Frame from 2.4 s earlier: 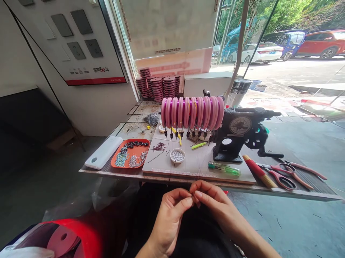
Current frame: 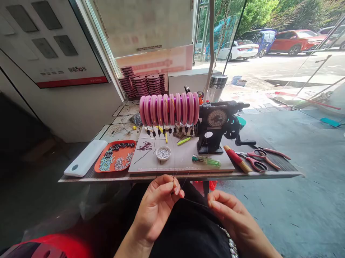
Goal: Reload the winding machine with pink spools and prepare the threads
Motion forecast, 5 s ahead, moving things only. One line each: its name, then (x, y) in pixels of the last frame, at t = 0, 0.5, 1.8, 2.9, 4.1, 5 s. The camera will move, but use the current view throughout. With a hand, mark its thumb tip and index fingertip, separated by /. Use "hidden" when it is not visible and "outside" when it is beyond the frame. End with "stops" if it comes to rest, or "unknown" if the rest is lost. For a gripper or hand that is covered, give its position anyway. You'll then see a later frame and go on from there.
left hand: (174, 184)/(174, 185) (176, 183)/(175, 185) (174, 179)/(174, 178) (178, 181)/(177, 183) stops

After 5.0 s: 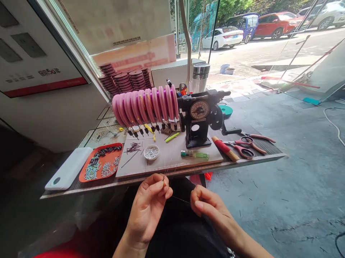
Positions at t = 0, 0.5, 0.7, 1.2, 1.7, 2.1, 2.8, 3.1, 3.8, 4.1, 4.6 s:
thin dark thread with small fitting: (167, 186) (176, 191) (184, 196) (160, 190) (170, 188) (178, 193) (168, 190) (194, 196) (154, 186) (155, 175) (175, 193)
left hand: (164, 182)/(162, 184) (173, 202)/(173, 207) (182, 205)/(180, 213) (159, 189)/(160, 192) (172, 188)/(174, 190) (178, 197)/(179, 200) (169, 190)/(171, 196) (191, 194)/(190, 197) (162, 187)/(166, 189) (159, 188)/(165, 185) (175, 196)/(173, 195)
right hand: (195, 201)/(201, 210) (185, 218)/(186, 224) (185, 217)/(181, 220) (175, 188)/(170, 179) (176, 185)/(169, 177) (184, 182)/(176, 164) (170, 191)/(176, 198) (200, 196)/(200, 202) (161, 179)/(161, 185) (154, 167)/(153, 172) (183, 209)/(176, 206)

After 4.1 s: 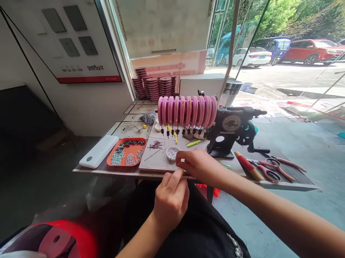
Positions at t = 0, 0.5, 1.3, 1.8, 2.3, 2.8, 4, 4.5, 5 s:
thin dark thread with small fitting: (180, 171) (200, 191) (199, 190) (190, 196) (177, 174) (189, 189) (189, 187) (196, 187) (195, 188)
left hand: (184, 183)/(189, 182) (199, 193)/(197, 192) (199, 193)/(196, 190) (187, 190)/(193, 196) (185, 187)/(193, 188) (189, 188)/(189, 191) (187, 186)/(186, 188) (196, 191)/(194, 193) (196, 190)/(197, 193)
right hand: (180, 163)/(177, 167) (208, 207)/(199, 204) (205, 204)/(196, 203) (195, 201)/(191, 209) (176, 172)/(176, 173) (189, 209)/(187, 214) (198, 185)/(196, 190) (204, 186)/(207, 192) (197, 190)/(199, 196)

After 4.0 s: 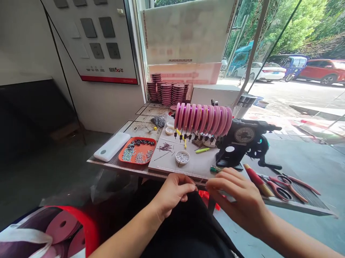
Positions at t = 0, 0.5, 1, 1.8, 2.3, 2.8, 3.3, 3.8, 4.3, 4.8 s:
thin dark thread with small fitting: (199, 188) (205, 190) (204, 190) (206, 189) (207, 191) (190, 175) (181, 170) (208, 190) (219, 200) (228, 205)
left hand: (196, 187)/(195, 189) (205, 193)/(202, 195) (205, 192)/(206, 196) (205, 192)/(206, 197) (204, 192)/(206, 197) (190, 181)/(194, 183) (188, 181)/(195, 183) (207, 193)/(204, 192) (220, 202)/(216, 200) (230, 205)/(226, 204)
right hand: (210, 186)/(208, 191) (214, 189)/(215, 196) (207, 192)/(207, 199) (214, 194)/(207, 191) (217, 215)/(220, 223) (189, 168)/(190, 171) (174, 161)/(175, 163) (215, 210)/(206, 207) (217, 206)/(216, 211) (229, 206)/(229, 212)

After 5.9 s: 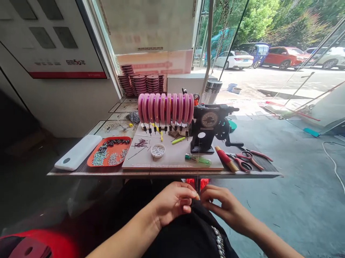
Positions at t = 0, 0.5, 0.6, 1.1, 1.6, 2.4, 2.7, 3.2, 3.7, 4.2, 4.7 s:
thin dark thread with small fitting: (199, 196) (175, 195) (164, 187) (160, 170) (174, 183) (178, 188) (153, 176) (164, 186) (166, 185) (181, 186) (161, 171)
left hand: (197, 197)/(196, 197) (176, 189)/(180, 194) (168, 188)/(173, 192) (166, 181)/(170, 185) (176, 184)/(176, 188) (176, 188)/(177, 195) (159, 185)/(164, 186) (166, 184)/(164, 183) (167, 186)/(165, 185) (180, 189)/(178, 188) (160, 181)/(166, 185)
right hand: (201, 202)/(204, 210) (175, 212)/(178, 226) (163, 186)/(163, 193) (157, 166)/(154, 164) (176, 180)/(176, 184) (180, 209)/(179, 217) (147, 175)/(148, 180) (170, 195)/(167, 194) (170, 198)/(166, 195) (182, 193)/(183, 199) (151, 164)/(154, 168)

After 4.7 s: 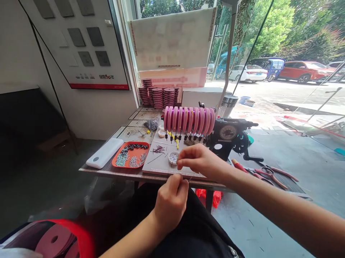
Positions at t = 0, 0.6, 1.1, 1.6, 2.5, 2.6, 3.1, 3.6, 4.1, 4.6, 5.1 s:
thin dark thread with small fitting: (183, 174) (192, 185) (177, 172) (185, 184) (188, 183) (186, 182) (168, 173) (184, 183) (181, 178) (179, 183) (182, 180)
left hand: (182, 184)/(186, 188) (191, 187)/(189, 190) (184, 183)/(187, 187) (185, 184)/(187, 186) (186, 184)/(185, 182) (187, 183)/(184, 183) (178, 181)/(182, 183) (185, 185)/(184, 187) (180, 182)/(181, 185) (183, 185)/(181, 184) (185, 181)/(184, 182)
right hand: (176, 166)/(178, 170) (194, 205)/(190, 207) (173, 168)/(173, 169) (183, 200)/(185, 209) (191, 194)/(184, 192) (189, 196)/(184, 196) (164, 166)/(166, 169) (182, 204)/(183, 211) (174, 169)/(174, 172) (180, 205)/(177, 206) (184, 182)/(184, 188)

